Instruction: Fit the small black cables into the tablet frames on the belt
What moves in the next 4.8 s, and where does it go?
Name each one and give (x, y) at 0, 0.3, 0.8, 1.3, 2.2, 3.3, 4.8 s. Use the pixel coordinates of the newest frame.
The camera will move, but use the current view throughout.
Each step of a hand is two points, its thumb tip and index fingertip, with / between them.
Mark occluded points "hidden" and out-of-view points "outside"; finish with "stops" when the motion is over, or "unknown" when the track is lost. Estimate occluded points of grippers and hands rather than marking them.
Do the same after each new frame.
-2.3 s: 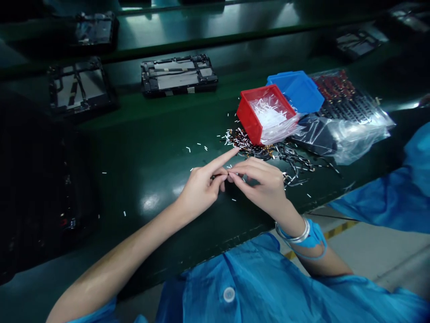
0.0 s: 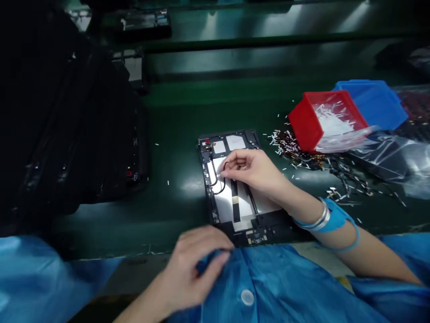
small black cable: (218, 179) (211, 177) (214, 175) (215, 171) (213, 169) (214, 176) hidden
left hand: (228, 250)/(241, 246) (205, 211)/(208, 192) (209, 210)/(209, 190) (217, 212)/(217, 188) (213, 207)/(220, 187) (194, 198)/(198, 177) unknown
right hand: (219, 175)/(223, 170) (212, 172)/(214, 169) (216, 166)/(217, 167) (217, 165)/(216, 166) (218, 163)/(216, 164) (270, 175)/(271, 171) (358, 178)/(352, 178)

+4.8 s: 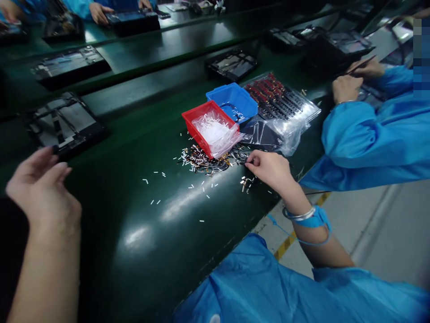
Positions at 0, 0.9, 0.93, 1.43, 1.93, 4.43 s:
small black cable: (245, 161) (199, 198) (194, 199) (184, 199) (170, 194) (219, 147)
right hand: (251, 164)/(249, 165) (200, 189)/(204, 189) (194, 191)/(197, 191) (187, 192)/(183, 196) (171, 193)/(169, 198) (209, 154)/(210, 151)

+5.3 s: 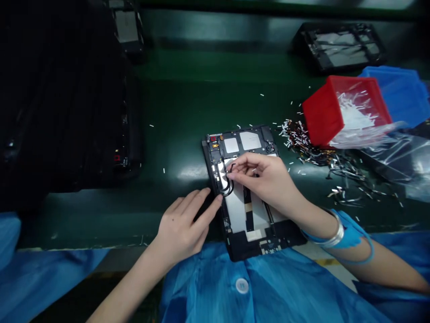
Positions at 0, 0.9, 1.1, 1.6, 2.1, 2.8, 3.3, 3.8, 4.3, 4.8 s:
black tablet frame with silver panels: (251, 191) (251, 191) (251, 191) (251, 191) (251, 191) (239, 194) (205, 53) (170, 23) stops
small black cable: (228, 180) (227, 176) (226, 172) (225, 169) (226, 167) (218, 169) hidden hidden hidden hidden
small black cable: hidden hidden hidden hidden hidden hidden (361, 170) (386, 169) (332, 162) (320, 158)
left hand: (203, 214)/(220, 198) (226, 220)/(229, 194) (227, 223)/(231, 194) (229, 220)/(236, 195) (231, 216)/(234, 191) (218, 233)/(204, 197) (203, 73)/(200, 63) unknown
right hand: (227, 175)/(229, 172) (227, 167)/(229, 170) (226, 166)/(228, 169) (225, 163)/(226, 166) (228, 161)/(226, 163) (276, 195)/(267, 174) (372, 171)/(363, 172) (393, 168)/(386, 170) (339, 157)/(339, 160) (334, 155)/(326, 159)

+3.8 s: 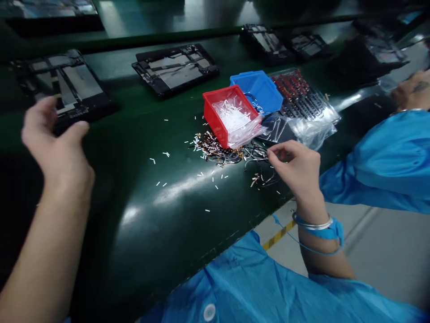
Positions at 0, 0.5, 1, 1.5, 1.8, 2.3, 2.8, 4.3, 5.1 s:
black tablet frame with silver panels: (176, 68) (176, 68) (176, 68) (176, 68) (176, 68) (176, 68) (144, 84) (180, 228) (180, 228)
small black cable: (266, 155) (212, 179) (205, 178) (197, 182) (242, 121) (202, 150) hidden (120, 260) (130, 245)
dark foam sheet: (139, 69) (139, 69) (139, 69) (139, 69) (139, 69) (139, 69) (112, 58) (78, 228) (78, 228)
right hand: (268, 153)/(266, 156) (213, 174)/(215, 176) (211, 173)/(207, 179) (199, 182)/(197, 187) (236, 128)/(228, 124) (208, 150)/(197, 151) (219, 147)/(204, 144) (110, 254)/(125, 239) (128, 232)/(133, 231)

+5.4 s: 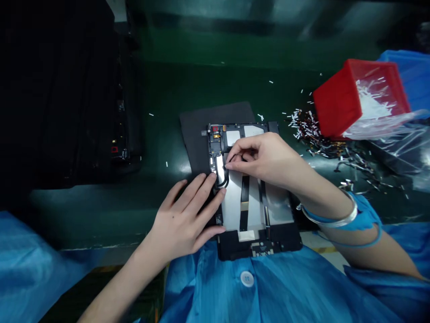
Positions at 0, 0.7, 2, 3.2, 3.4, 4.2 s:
black tablet frame with silver panels: (253, 190) (253, 190) (211, 20) (134, 19) stops
small black cable: hidden hidden (361, 167) (330, 155) stops
dark foam sheet: (198, 132) (198, 132) outside hidden hidden hidden
left hand: (223, 222)/(224, 191) (226, 221)/(227, 195) (244, 49)/(239, 30) (334, 163)/(329, 164) (321, 165)/(332, 164) (324, 159)/(352, 126)
right hand: (226, 164)/(230, 167) (225, 157)/(228, 160) (368, 173)/(366, 175) (346, 152)/(344, 154) (345, 154)/(332, 156) (339, 150)/(329, 155)

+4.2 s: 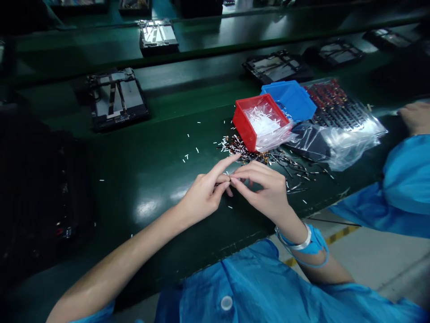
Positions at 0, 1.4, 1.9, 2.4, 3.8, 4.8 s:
black tablet frame with silver panels: hidden hidden hidden (129, 109) (198, 201) (198, 201)
small black cable: (229, 179) (245, 180) (243, 170) (293, 142) (169, 201) (170, 197)
right hand: (233, 176)/(230, 181) (245, 174)/(246, 164) (240, 176)/(233, 160) (272, 150)/(282, 144) (165, 192)/(168, 194) (168, 188)/(168, 190)

